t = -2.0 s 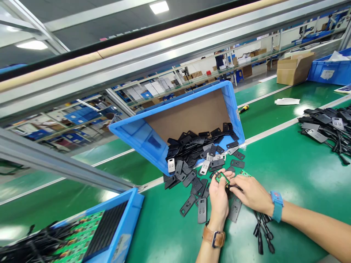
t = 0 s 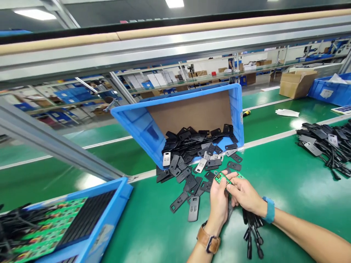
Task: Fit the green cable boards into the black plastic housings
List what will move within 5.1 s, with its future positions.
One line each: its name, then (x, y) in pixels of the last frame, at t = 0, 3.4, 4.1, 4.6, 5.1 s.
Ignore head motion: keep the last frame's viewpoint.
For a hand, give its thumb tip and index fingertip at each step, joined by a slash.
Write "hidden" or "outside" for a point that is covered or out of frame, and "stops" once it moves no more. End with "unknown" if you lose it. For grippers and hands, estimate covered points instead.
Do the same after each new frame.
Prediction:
green circuit board with black cables: (222, 178) (215, 186) (213, 182) (219, 180) (218, 183)
black plastic housing: (222, 180) (216, 188) (214, 184) (219, 182) (218, 184)
flat black housing cover: (234, 166) (234, 166) (237, 165) (239, 167) (227, 177)
left hand: (226, 177)/(225, 173) (216, 175)/(216, 173) (221, 176)/(222, 172) (224, 177)/(224, 172) (218, 174)/(223, 173)
right hand: (225, 186)/(229, 193) (224, 200)/(218, 194) (241, 168)/(241, 167) (241, 170)/(241, 165) (228, 186)/(223, 183)

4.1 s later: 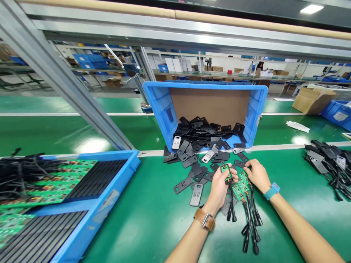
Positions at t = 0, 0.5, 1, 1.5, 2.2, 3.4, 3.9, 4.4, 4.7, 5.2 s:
green circuit board with black cables: (226, 172) (230, 172) (229, 174) (232, 180) (230, 177) (233, 173) (271, 150) (300, 160) (306, 159) (306, 159)
black plastic housing: (227, 174) (231, 174) (229, 176) (231, 177) (229, 175) (232, 172) (270, 147) (299, 158) (305, 159) (305, 159)
flat black housing cover: (240, 164) (243, 166) (233, 172) (231, 176) (228, 174) (231, 171) (269, 147) (299, 157) (305, 158) (305, 158)
left hand: (231, 169)/(231, 166) (233, 171)/(233, 167) (227, 167)/(232, 167) (225, 166)/(235, 169) (229, 168)/(231, 165) (230, 168)/(232, 165) (229, 164)/(229, 162) (220, 162)/(220, 162) (219, 162)/(219, 162) (230, 177)/(231, 165)
right hand: (246, 167)/(246, 167) (246, 169)/(246, 165) (235, 181)/(230, 177) (235, 188)/(231, 178) (234, 179)/(235, 170) (233, 176)/(234, 186) (273, 146)/(262, 154) (304, 158)/(305, 164) (263, 156)/(267, 163) (243, 173)/(249, 175)

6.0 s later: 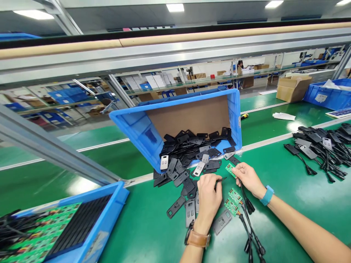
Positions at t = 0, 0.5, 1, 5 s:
flat black housing cover: (217, 183) (218, 182) (207, 183) hidden
left hand: (219, 182)/(222, 181) (222, 179)/(218, 181) (198, 178)/(191, 174) unknown

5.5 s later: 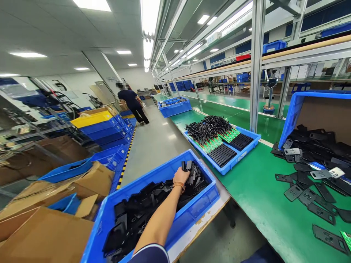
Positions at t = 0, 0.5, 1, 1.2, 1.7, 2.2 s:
bunch of black plastic housings: (186, 167) (172, 158) (264, 151) (276, 158) (270, 158) (270, 158)
black plastic housing: hidden hidden hidden hidden (284, 155) (347, 187)
left hand: (190, 169)/(185, 170) (182, 163)/(178, 162) (262, 159)/(259, 155) (272, 162)/(273, 160) (291, 157)/(289, 155) (347, 182)/(349, 180)

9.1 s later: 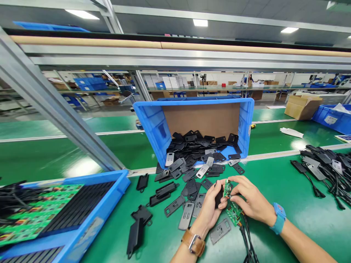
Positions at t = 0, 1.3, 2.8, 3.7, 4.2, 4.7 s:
green circuit board with black cables: (228, 189) (226, 195) (218, 190) (218, 190) (219, 191) (219, 187)
left hand: (222, 181)/(227, 185) (223, 184)/(229, 180) (220, 184)/(218, 178) (219, 185)/(217, 179) (221, 186)/(218, 180) (220, 183)/(218, 177)
right hand: (234, 197)/(232, 198) (231, 203)/(227, 203) (224, 200)/(228, 210) (224, 198)/(227, 208) (224, 198)/(230, 209) (228, 192)/(229, 197)

